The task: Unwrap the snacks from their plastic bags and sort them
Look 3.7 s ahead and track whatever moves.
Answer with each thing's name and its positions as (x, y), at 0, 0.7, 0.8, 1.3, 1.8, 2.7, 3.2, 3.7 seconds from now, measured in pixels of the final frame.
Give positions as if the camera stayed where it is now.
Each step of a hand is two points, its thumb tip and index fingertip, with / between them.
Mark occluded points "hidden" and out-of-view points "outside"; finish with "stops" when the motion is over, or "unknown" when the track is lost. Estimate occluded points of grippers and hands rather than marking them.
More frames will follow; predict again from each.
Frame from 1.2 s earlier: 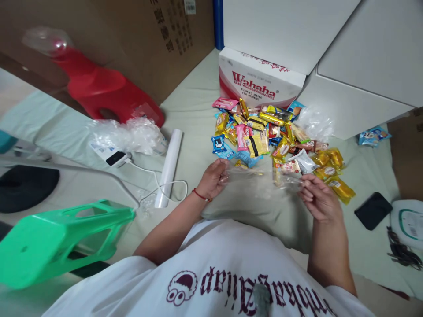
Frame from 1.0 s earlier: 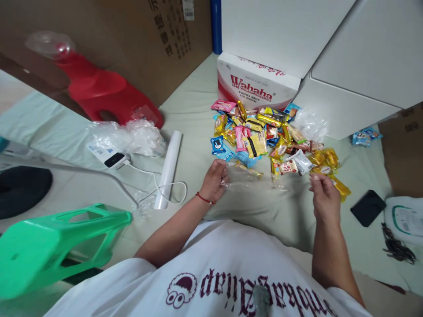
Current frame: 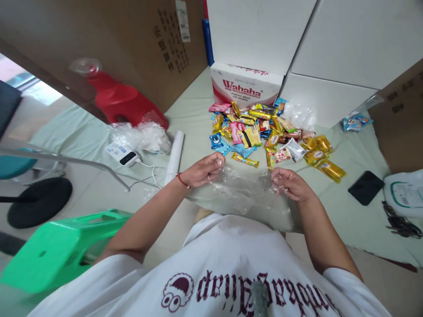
clear plastic film: (246, 189) (258, 185) (258, 185) (261, 187) (253, 187) (253, 181) (253, 180) (247, 182)
white snack packet: (295, 150) (295, 150) (295, 150) (305, 149) (249, 183) (250, 180) (254, 180) (249, 181)
left hand: (227, 162)/(222, 164) (229, 209)/(239, 195) (227, 203)/(234, 198) (246, 196)/(251, 179) (235, 194)/(240, 171) (226, 170)/(226, 162) (246, 185)/(253, 181) (219, 162)/(223, 161)
right hand: (270, 179)/(270, 179) (288, 178)/(290, 181) (300, 171)/(302, 173) (302, 156)/(311, 146) (254, 191)/(250, 175) (274, 167)/(275, 158) (258, 169)/(253, 171) (260, 190)/(244, 184)

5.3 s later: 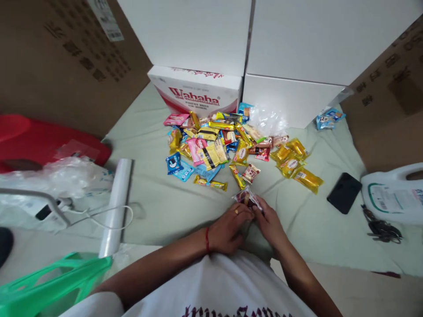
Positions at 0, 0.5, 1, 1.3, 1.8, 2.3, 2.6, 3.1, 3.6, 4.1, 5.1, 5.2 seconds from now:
clear plastic film: (247, 200) (345, 140) (337, 126) stops
white snack packet: (247, 200) (345, 140) (337, 126) stops
black smartphone: (344, 193) (344, 193) (344, 193) (344, 191) (346, 194) (349, 197) stops
clear plastic film: hidden hidden hidden hidden hidden hidden hidden (272, 126) (224, 195) (221, 192) (200, 198) (200, 197)
left hand: (240, 236)/(255, 224) (187, 225)/(193, 218) (185, 220)/(189, 217) (187, 214)/(192, 214) (178, 220)/(185, 220) (179, 221)/(186, 221) (179, 222)/(187, 223) (176, 221)/(183, 223) (214, 191)/(220, 190) (210, 191)/(211, 189) (191, 183)/(197, 191) (189, 184)/(196, 190)
right hand: (257, 206)/(253, 195) (352, 124)/(337, 131) (359, 159)/(361, 158) (339, 193)/(358, 206) unknown

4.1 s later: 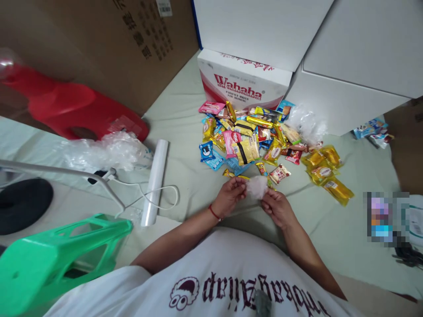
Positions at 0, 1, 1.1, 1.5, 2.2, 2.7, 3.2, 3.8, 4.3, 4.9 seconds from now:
clear plastic film: (256, 188) (229, 190) (229, 190) (245, 192) (244, 194) (244, 203) (241, 210) (235, 207) (228, 206) (220, 205)
left hand: (248, 185)/(244, 182) (232, 174)/(232, 181) (231, 175)/(231, 181) (230, 180)/(232, 187) (236, 195)/(231, 195) (238, 198)/(230, 196) (219, 175)/(218, 182) (226, 179)/(223, 190) (224, 179)/(224, 189) (234, 207)/(229, 209)
right hand: (262, 192)/(261, 193) (244, 203)/(243, 200) (245, 199)/(245, 202) (253, 190)/(254, 195) (283, 171)/(269, 171) (257, 187)/(255, 186) (283, 196)/(279, 196) (259, 210)/(255, 207) (259, 209)/(252, 202) (232, 204)/(234, 206)

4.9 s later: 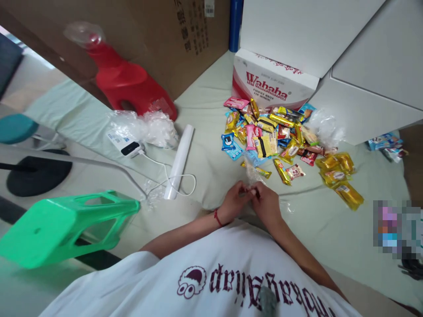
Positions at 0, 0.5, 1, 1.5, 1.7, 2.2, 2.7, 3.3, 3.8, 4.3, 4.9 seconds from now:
clear plastic film: (252, 179) (259, 198) (279, 198) (269, 199) (264, 202) (265, 207) (262, 211) (262, 211) (262, 211) (259, 196) (253, 192)
light blue snack packet: (255, 159) (255, 159) (255, 159) (255, 159) (255, 159) (255, 159) (251, 155) (294, 164) (256, 195) stops
left hand: (253, 191)/(247, 194) (230, 173)/(229, 179) (227, 177)/(225, 173) (244, 184)/(250, 174) (237, 179)/(244, 170) (249, 192)/(254, 184) (250, 203)/(254, 188) (249, 194)/(251, 179) (230, 196)/(239, 185) (226, 208)/(229, 211) (208, 166)/(215, 161)
right hand: (250, 190)/(250, 193) (289, 197)/(289, 198) (314, 194)/(312, 193) (255, 227)/(243, 224) (260, 235)/(245, 234) (260, 244)/(246, 241) (250, 157)/(255, 156) (286, 175)/(291, 159) (267, 213)/(267, 198) (279, 232)/(272, 231) (271, 176)/(275, 162)

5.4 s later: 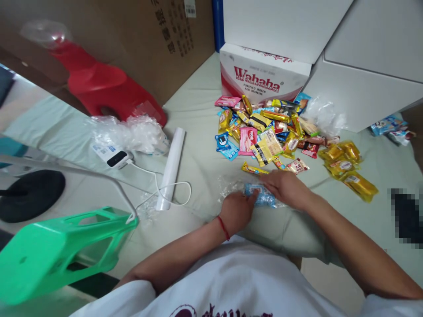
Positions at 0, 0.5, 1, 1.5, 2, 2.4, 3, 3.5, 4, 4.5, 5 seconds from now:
clear plastic film: (251, 193) (258, 196) (276, 194) (269, 192) (274, 191) (377, 176) (397, 131) (395, 128) stops
light blue snack packet: (262, 195) (258, 194) (265, 192) (267, 192) (272, 191) (375, 177) (396, 131) (395, 128) stops
clear plastic film: hidden hidden hidden hidden hidden hidden hidden hidden hidden (323, 143) (291, 168)
left hand: (249, 203)/(256, 192) (218, 182)/(218, 176) (261, 193)/(266, 197) (262, 192)/(252, 179) (272, 219)/(283, 209) (237, 195)/(246, 193) (221, 192)/(224, 191) (221, 192)/(223, 191) (221, 186)/(225, 188) (272, 168)/(271, 172) (271, 164)/(264, 171)
right hand: (262, 183)/(258, 185) (268, 210)/(249, 202) (266, 217)/(253, 213) (284, 191)/(283, 189) (284, 198)/(273, 192) (381, 184)/(383, 182) (389, 134)/(401, 134) (388, 108)/(382, 107) unknown

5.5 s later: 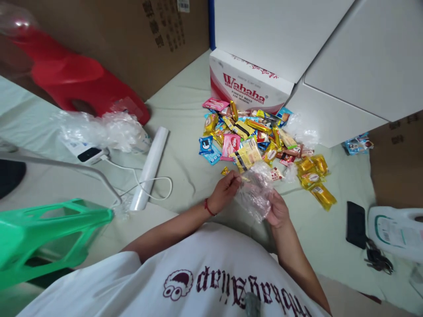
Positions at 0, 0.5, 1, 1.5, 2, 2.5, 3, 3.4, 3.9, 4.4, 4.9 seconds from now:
clear plastic film: (255, 191) (252, 188) (253, 195) (251, 197) (248, 208) (223, 221) (239, 220) (253, 221) (246, 225) (223, 205) (231, 204)
left hand: (243, 177)/(238, 185) (221, 174)/(219, 180) (221, 183)/(217, 183) (254, 203)/(249, 199) (236, 197)/(235, 200) (191, 210)/(185, 199) (211, 193)/(212, 198) (239, 212)/(226, 203) (229, 204)/(226, 204) (185, 210)/(185, 216) (187, 212)/(185, 218)
right hand: (269, 192)/(258, 182) (279, 203)/(281, 199) (288, 204)/(290, 201) (246, 225)/(236, 221) (262, 197)/(266, 192) (258, 208)/(255, 211) (264, 203)/(264, 204) (248, 190)/(251, 195) (253, 197)/(252, 200) (236, 172)/(239, 175) (204, 214)/(201, 201)

